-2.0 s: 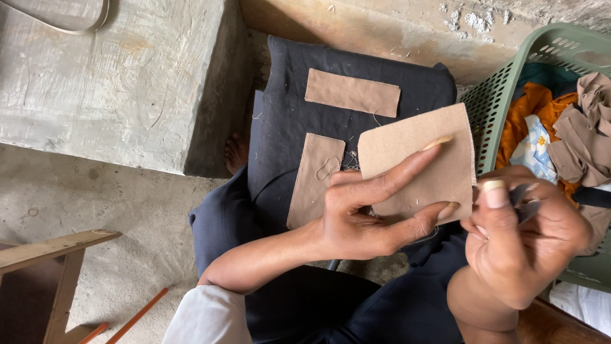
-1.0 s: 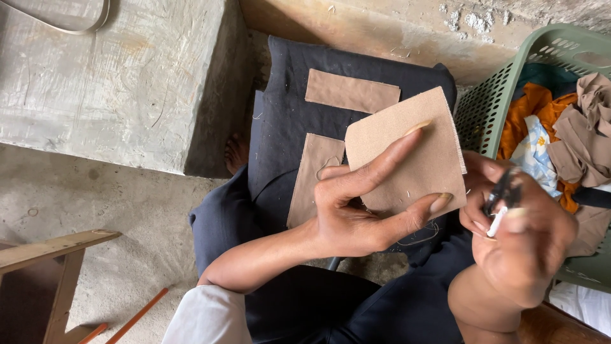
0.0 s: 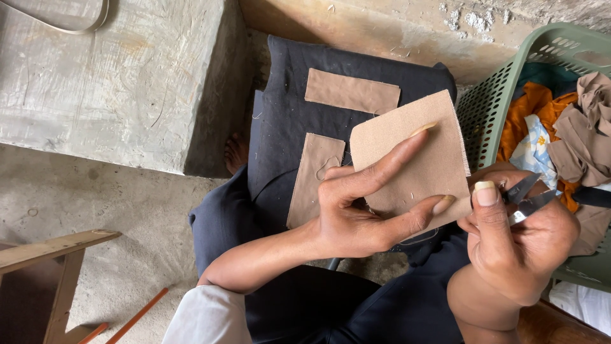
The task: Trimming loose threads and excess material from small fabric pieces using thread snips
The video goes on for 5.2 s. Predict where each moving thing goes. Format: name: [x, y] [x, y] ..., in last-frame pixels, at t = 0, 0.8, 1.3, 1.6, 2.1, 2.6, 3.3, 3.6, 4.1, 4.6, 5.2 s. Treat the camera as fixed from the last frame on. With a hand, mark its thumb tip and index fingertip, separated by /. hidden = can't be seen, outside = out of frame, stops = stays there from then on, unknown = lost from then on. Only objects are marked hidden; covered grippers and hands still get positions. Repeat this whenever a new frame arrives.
tan fabric piece: [411, 161] [402, 155] [402, 157] [401, 157] [403, 155] [398, 159] [407, 168] stops
thread snips: [525, 201] [472, 199] [469, 199] [467, 199] [486, 204] [484, 206] [469, 213] stops
left hand: [446, 204]/[416, 135] [434, 195]/[391, 120] [435, 193]/[391, 119] [436, 194]/[392, 121] [435, 195]/[395, 120] [428, 193]/[394, 124] [437, 203]/[408, 136] [439, 204]/[409, 136] stops
right hand: [485, 183]/[472, 213] [489, 203]/[494, 230] [483, 199]/[467, 232] [480, 196]/[471, 235] [465, 212]/[476, 190] [464, 207]/[463, 197] [479, 193]/[477, 240] [475, 189]/[469, 236] [477, 191]/[474, 241] stops

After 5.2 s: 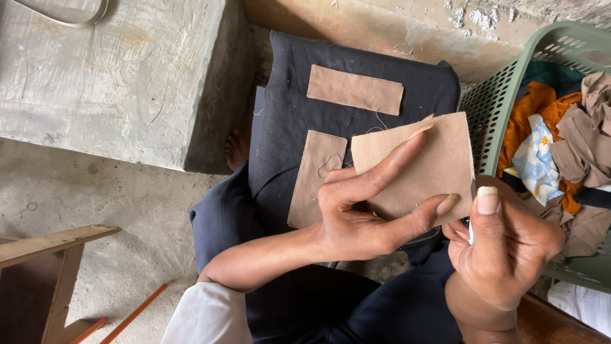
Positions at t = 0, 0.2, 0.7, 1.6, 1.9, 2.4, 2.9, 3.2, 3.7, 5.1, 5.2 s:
tan fabric piece: [414, 169] [414, 169] [415, 169] [414, 170] [415, 170] [415, 170] [418, 172] [422, 172] [423, 173] [413, 184] [408, 177]
thread snips: [473, 210] [473, 210] [472, 211] [473, 210] [473, 211] [472, 211] [476, 211] [477, 211] [477, 211] [483, 199] [489, 197]
left hand: [448, 205]/[413, 137] [448, 203]/[412, 136] [447, 203]/[413, 135] [448, 204]/[411, 136] [447, 204]/[413, 135] [449, 202]/[411, 136] [450, 207]/[420, 137] [449, 206]/[423, 138] [452, 208]/[423, 138] [436, 195]/[430, 146] [434, 191]/[424, 140]
right hand: [484, 189]/[479, 244] [484, 190]/[474, 237] [484, 187]/[482, 241] [480, 191]/[482, 242] [483, 189]/[466, 232] [484, 189]/[463, 224] [484, 189]/[483, 244] [488, 188]/[489, 245] [484, 186]/[481, 245] [458, 190]/[466, 203] [505, 198]/[480, 172]

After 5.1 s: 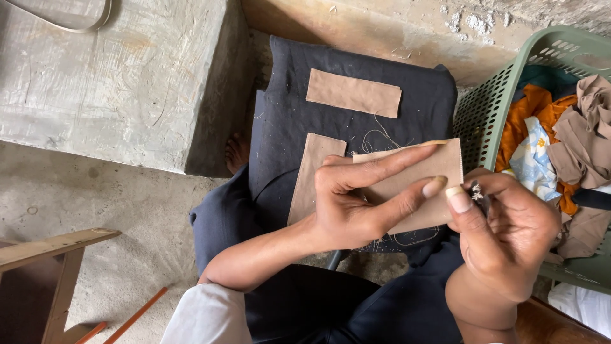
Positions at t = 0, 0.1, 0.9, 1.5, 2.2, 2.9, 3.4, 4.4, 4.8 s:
tan fabric piece: [411, 183] [405, 176] [406, 174] [412, 180] [414, 180] [414, 181] [414, 182] [417, 185] [423, 189]
thread snips: [479, 199] [485, 196] [477, 200] [466, 206] [464, 206] [464, 205] [465, 206] [468, 206] [475, 205]
left hand: [433, 194]/[426, 146] [431, 189]/[421, 141] [439, 198]/[415, 137] [440, 202]/[421, 144] [444, 203]/[421, 143] [446, 205]/[422, 144] [443, 204]/[422, 144] [443, 206]/[426, 145] [448, 211]/[437, 151]
right hand: [455, 190]/[463, 203] [500, 197]/[476, 172] [497, 199]/[474, 178] [478, 187]/[470, 239] [478, 187]/[470, 239] [476, 186]/[468, 239] [477, 188]/[471, 239] [478, 189]/[466, 240] [490, 191]/[473, 220]

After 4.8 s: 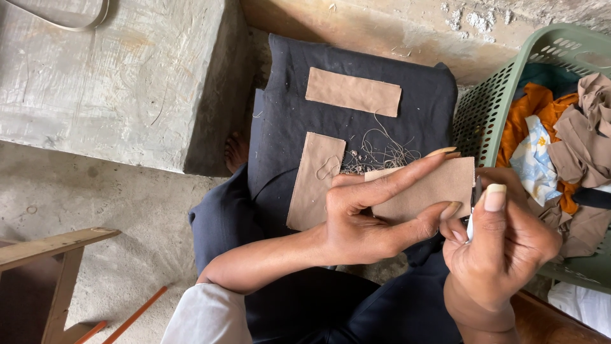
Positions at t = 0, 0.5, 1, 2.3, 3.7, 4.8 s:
thread snips: [475, 205] [473, 205] [473, 205] [472, 205] [476, 203] [509, 185]
right hand: [490, 192]/[473, 221] [488, 189]/[462, 224] [490, 188]/[459, 220] [486, 190]/[463, 231] [491, 186]/[466, 234] [472, 199]/[502, 136]

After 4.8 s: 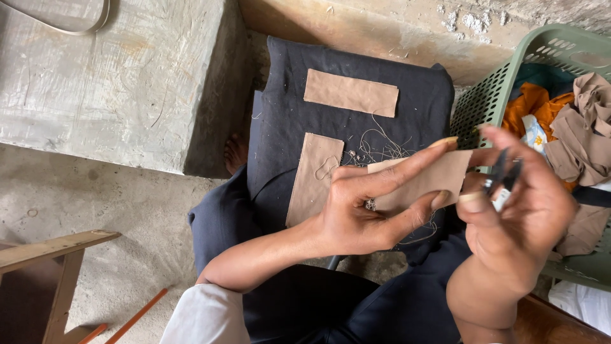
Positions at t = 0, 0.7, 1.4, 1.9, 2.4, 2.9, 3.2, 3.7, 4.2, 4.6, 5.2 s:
tan fabric piece: [420, 182] [446, 200] [427, 220] [453, 247] [441, 289] [419, 252] [439, 281] [434, 273] [442, 272] [449, 253] [452, 275]
thread snips: [502, 180] [560, 217] [492, 271] [538, 286] [512, 289] [459, 308] [514, 301] [565, 272] [552, 273] [532, 289] [560, 329]
left hand: [441, 203]/[439, 144] [460, 228]/[480, 166] [460, 225]/[473, 167] [471, 292]/[500, 250] [457, 276]/[479, 248] [459, 255]/[464, 223] [463, 264]/[474, 227] [452, 266]/[468, 233] [462, 269]/[475, 228] [483, 289]/[485, 218] [485, 319]/[482, 237]
right hand: [466, 194]/[494, 133] [513, 180]/[506, 172] [433, 267]/[442, 263] [475, 263]/[478, 242] [466, 280]/[461, 246] [413, 302]/[411, 305] [470, 290]/[456, 244] [505, 236]/[505, 234] [494, 243]/[506, 223] [476, 268]/[470, 263] [506, 297]/[490, 281]

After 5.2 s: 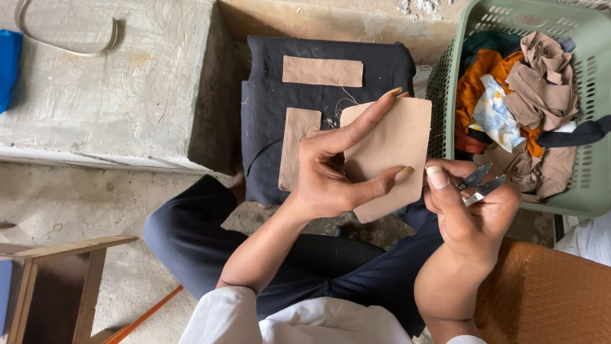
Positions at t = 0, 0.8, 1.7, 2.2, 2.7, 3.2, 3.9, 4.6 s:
tan fabric piece: [386, 155] [378, 136] [365, 141] [364, 139] [366, 124] [367, 123] [368, 123] [357, 126]
thread snips: [480, 185] [484, 171] [450, 171] [419, 185] [399, 183] [423, 189] [401, 191] hidden
left hand: [408, 174]/[385, 97] [399, 159]/[376, 87] [370, 192]/[358, 97] [374, 194]/[354, 92] [349, 196]/[362, 85] [332, 179]/[360, 80] [329, 166]/[354, 82] [381, 194]/[373, 108]
right hand: [436, 171]/[426, 166] [440, 154]/[435, 161] [401, 157]/[413, 142] [382, 165]/[384, 163] [358, 166]/[370, 144] [377, 162]/[405, 146] [360, 171]/[397, 144] [364, 152]/[373, 128]

